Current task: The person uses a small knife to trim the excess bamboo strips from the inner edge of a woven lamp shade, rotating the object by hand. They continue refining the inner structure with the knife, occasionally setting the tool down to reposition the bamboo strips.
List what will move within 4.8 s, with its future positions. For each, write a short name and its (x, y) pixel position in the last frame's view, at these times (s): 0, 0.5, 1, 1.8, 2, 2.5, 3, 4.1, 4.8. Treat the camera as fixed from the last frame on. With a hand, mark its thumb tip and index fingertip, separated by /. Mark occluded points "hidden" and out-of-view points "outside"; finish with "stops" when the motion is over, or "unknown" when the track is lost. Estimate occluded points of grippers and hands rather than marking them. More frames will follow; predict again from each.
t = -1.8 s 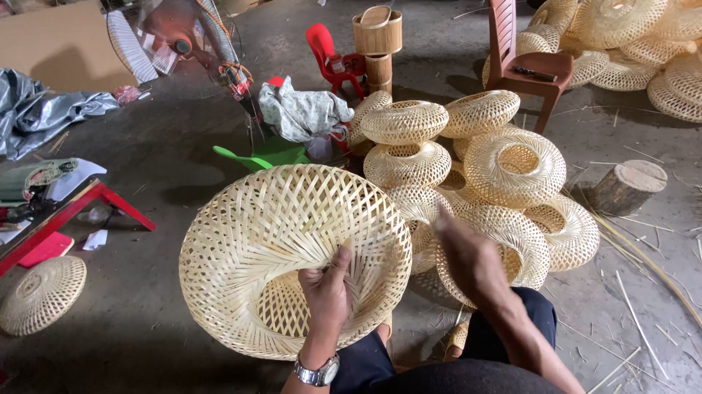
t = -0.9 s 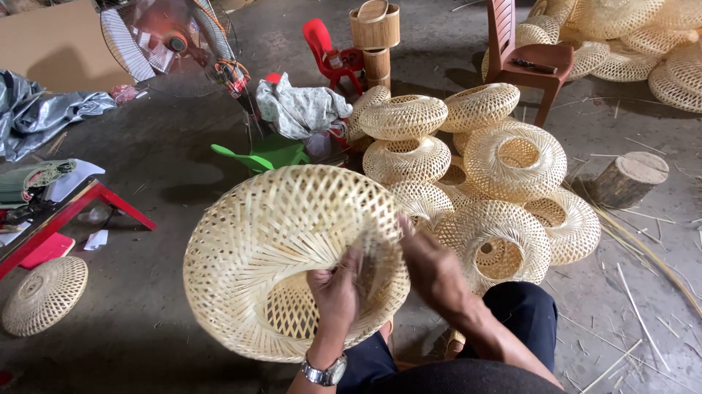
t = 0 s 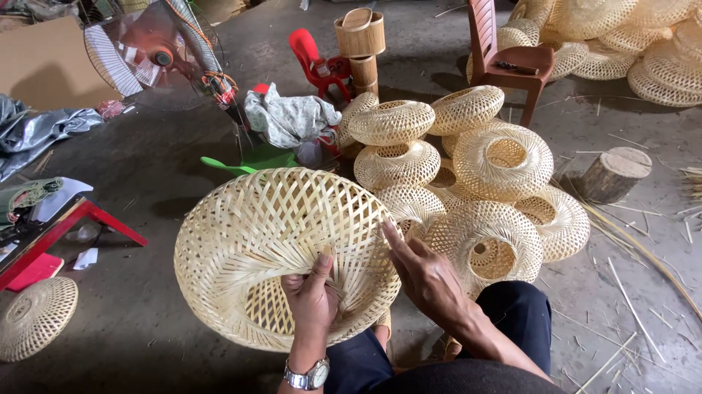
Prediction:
woven bamboo lamp shade: (287, 258) (284, 264) (297, 257) (326, 263) (330, 261) (329, 261) (328, 264) (322, 249) (302, 238)
small knife with long wooden handle: hidden (481, 297) (436, 282) (451, 314) (456, 316) (460, 298) (449, 293) (471, 312) (445, 314)
left hand: (324, 258)/(318, 247) (315, 253)/(318, 249) (321, 248)/(321, 241) (324, 251)/(319, 269) (329, 257)/(323, 276) (357, 249)/(356, 257) (364, 251)/(368, 245) (354, 257)/(355, 263) (358, 251)/(350, 255)
right hand: (389, 258)/(385, 221) (403, 261)/(396, 239) (401, 258)/(407, 212) (404, 273)/(418, 234) (409, 273)/(419, 236) (403, 288)/(397, 245) (392, 286)/(378, 247) (432, 258)/(428, 241) (413, 288)/(415, 250)

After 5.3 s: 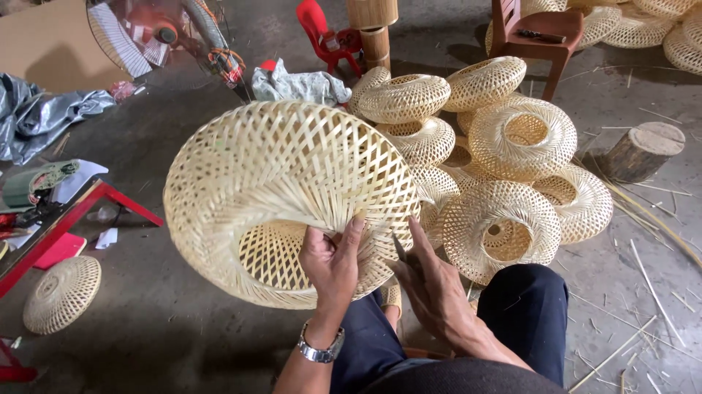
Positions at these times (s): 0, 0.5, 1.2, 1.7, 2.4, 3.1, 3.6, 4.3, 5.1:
woven bamboo lamp shade: (292, 205) (286, 205) (289, 209) (292, 216) (297, 217) (291, 217) (284, 218) (293, 227) (322, 249)
small knife with long wooden handle: (433, 295) (427, 284) (425, 283) (433, 293) (423, 283) (438, 279) (433, 277) (446, 293) (462, 296)
left hand: (357, 218)/(346, 204) (365, 220)/(351, 205) (364, 223)/(353, 213) (349, 220)/(338, 206) (351, 222)/(341, 210) (356, 226)/(347, 210) (359, 230)/(351, 218) (361, 233)/(354, 220) (349, 257)/(350, 251)
right hand: (397, 270)/(413, 220) (387, 257)/(411, 203) (387, 258)/(409, 203) (403, 244)/(405, 215) (383, 252)/(390, 208) (394, 259)/(402, 208) (392, 254)/(401, 199) (416, 237)/(408, 215) (409, 271)/(424, 212)

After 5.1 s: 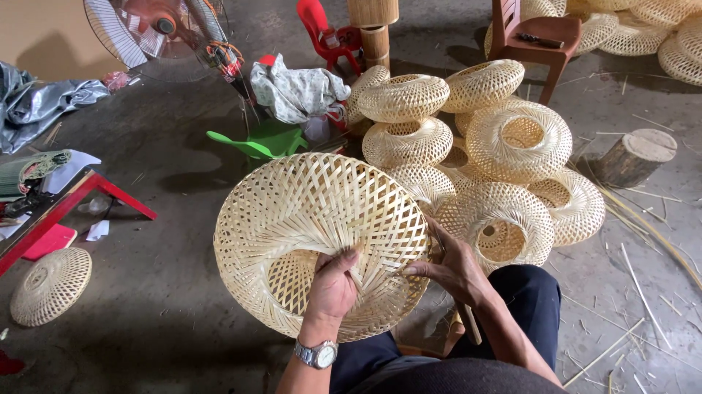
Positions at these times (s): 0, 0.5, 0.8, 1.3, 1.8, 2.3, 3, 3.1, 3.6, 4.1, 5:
woven bamboo lamp shade: (321, 247) (327, 242) (321, 244) (313, 247) (301, 246) (323, 222) (322, 208) (323, 212) (325, 213) (327, 212) (312, 198)
small knife with long wooden handle: (461, 295) (464, 304) (454, 302) (436, 299) (443, 295) (448, 291) (448, 282) (447, 286) (445, 293) (441, 302) (452, 277)
left hand: (348, 255)/(349, 249) (352, 242)/(350, 228) (350, 239)/(350, 230) (354, 241)/(357, 235) (345, 234)/(341, 268) (350, 230)/(337, 245) (355, 234)/(357, 234) (354, 232)/(355, 234) (357, 235)/(357, 241) (353, 229)/(338, 255) (345, 235)/(337, 225)
right hand: (408, 271)/(424, 212) (407, 274)/(426, 214) (415, 266)/(422, 229) (397, 265)/(401, 225) (430, 241)/(417, 221) (422, 230)/(422, 221) (422, 230)/(414, 218) (423, 233)/(421, 214) (410, 242)/(418, 207) (405, 250)/(420, 212) (416, 247)/(431, 198)

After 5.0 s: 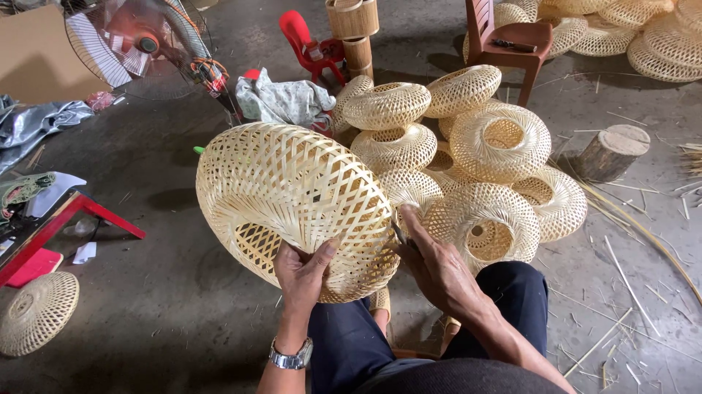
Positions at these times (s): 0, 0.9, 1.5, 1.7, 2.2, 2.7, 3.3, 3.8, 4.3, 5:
woven bamboo lamp shade: (297, 211) (315, 219) (320, 217) (321, 217) (318, 216) (326, 220) (325, 217) (335, 228) stops
small knife with long wooden handle: (437, 280) (461, 278) (450, 283) (446, 285) (434, 290) hidden hidden hidden (426, 283) hidden
left hand: (332, 245)/(323, 236) (320, 247)/(313, 227) (282, 242)/(292, 220) (288, 244)/(295, 221) (289, 240)/(295, 221) (268, 239)/(294, 219) (283, 238)/(296, 220) (297, 236)/(308, 225) (303, 234)/(312, 220) (306, 239)/(316, 220)
right hand: (400, 253)/(412, 205) (469, 211)/(468, 188) (434, 237)/(442, 202) (399, 259)/(402, 216) (376, 271)/(369, 225) (431, 218)/(433, 190) (391, 256)/(394, 220) (372, 268)/(372, 232) (372, 273)/(369, 240) (378, 258)/(381, 224)

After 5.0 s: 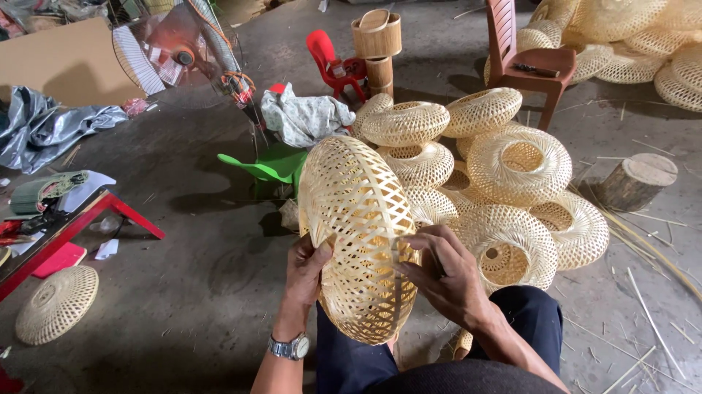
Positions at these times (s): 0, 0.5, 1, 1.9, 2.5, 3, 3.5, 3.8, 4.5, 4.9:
woven bamboo lamp shade: (358, 240) (351, 237) (339, 227) (345, 234) (340, 219) (342, 222) (344, 225) (346, 227) (336, 223) (334, 223)
small knife with long wooden handle: hidden hidden hidden hidden (477, 298) (474, 296) (461, 299) (462, 293) (470, 295) (460, 299)
left hand: (327, 248)/(336, 229) (331, 251)/(334, 232) (340, 254)/(338, 237) (311, 251)/(314, 232) (297, 222)/(304, 217) (299, 227)/(306, 216) (301, 226)/(308, 217) (305, 226)/(308, 217) (300, 223)/(302, 214) (301, 224)/(303, 214)
right hand: (398, 271)/(403, 238) (402, 274)/(405, 242) (395, 265)/(405, 236) (379, 303)/(405, 242) (412, 288)/(411, 236) (403, 280)/(406, 237) (397, 283)/(404, 230) (405, 284)/(390, 248) (398, 283)/(395, 230) (393, 282)/(385, 238)

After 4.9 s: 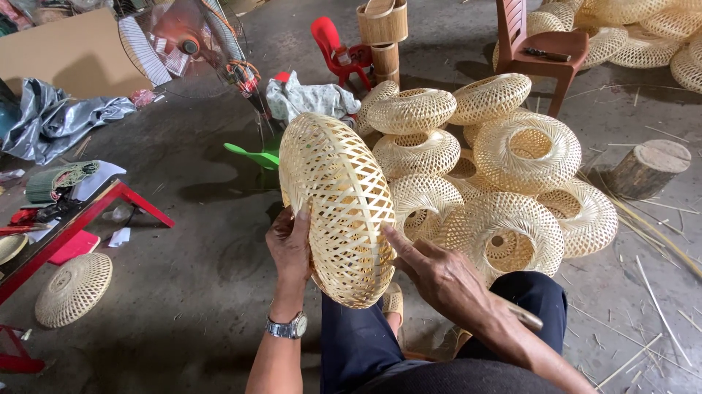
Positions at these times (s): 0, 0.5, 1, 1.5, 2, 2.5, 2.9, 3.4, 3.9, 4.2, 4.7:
small knife with long wooden handle: (464, 285) (459, 292) (453, 299) (436, 308) (441, 299) (446, 291) (447, 289) (453, 286) (457, 285) stops
left hand: (305, 211)/(307, 201) (309, 209)/(305, 201) (296, 210)/(300, 201) (302, 209)/(303, 198) (282, 215)/(296, 204) (276, 224)/(303, 205) stops
right hand: (397, 269)/(388, 224) (391, 271)/(381, 243) (417, 253)/(412, 219) (392, 256)/(388, 221) (425, 234)/(422, 208) (385, 275)/(386, 220) (379, 278)/(384, 217) (387, 272)/(390, 211) (387, 271)/(393, 212) stops

